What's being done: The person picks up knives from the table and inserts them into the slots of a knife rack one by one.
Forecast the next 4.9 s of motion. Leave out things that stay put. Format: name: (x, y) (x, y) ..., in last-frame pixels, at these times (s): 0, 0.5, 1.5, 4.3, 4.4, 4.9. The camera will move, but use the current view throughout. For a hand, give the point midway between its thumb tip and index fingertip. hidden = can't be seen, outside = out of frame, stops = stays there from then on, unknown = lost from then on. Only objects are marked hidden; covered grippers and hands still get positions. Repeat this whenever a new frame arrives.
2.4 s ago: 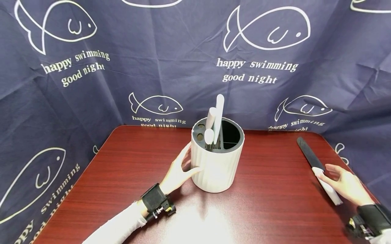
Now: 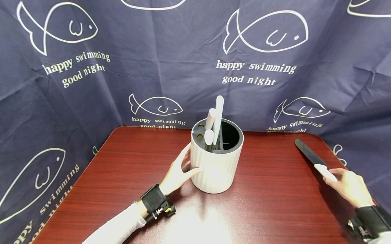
white-handled knife with dark blade: (321, 168) (324, 162) (328, 154) hidden (308, 120) (298, 116)
right hand: (330, 177) (332, 169) (342, 158) unknown

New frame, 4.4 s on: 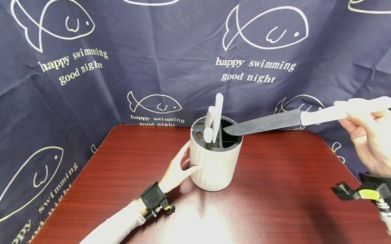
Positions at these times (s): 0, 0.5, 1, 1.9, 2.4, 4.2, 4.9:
white-handled knife with dark blade: (308, 118) (297, 114) (292, 106) (283, 102) (282, 102) hidden (236, 124)
right hand: (353, 105) (338, 96) (332, 82) (323, 75) (320, 77) unknown

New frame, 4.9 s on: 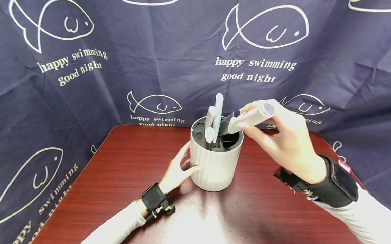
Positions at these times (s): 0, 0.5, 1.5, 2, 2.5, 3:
white-handled knife with dark blade: (236, 124) (232, 125) (224, 138) stops
right hand: (241, 119) (235, 120) (226, 131) (231, 125) stops

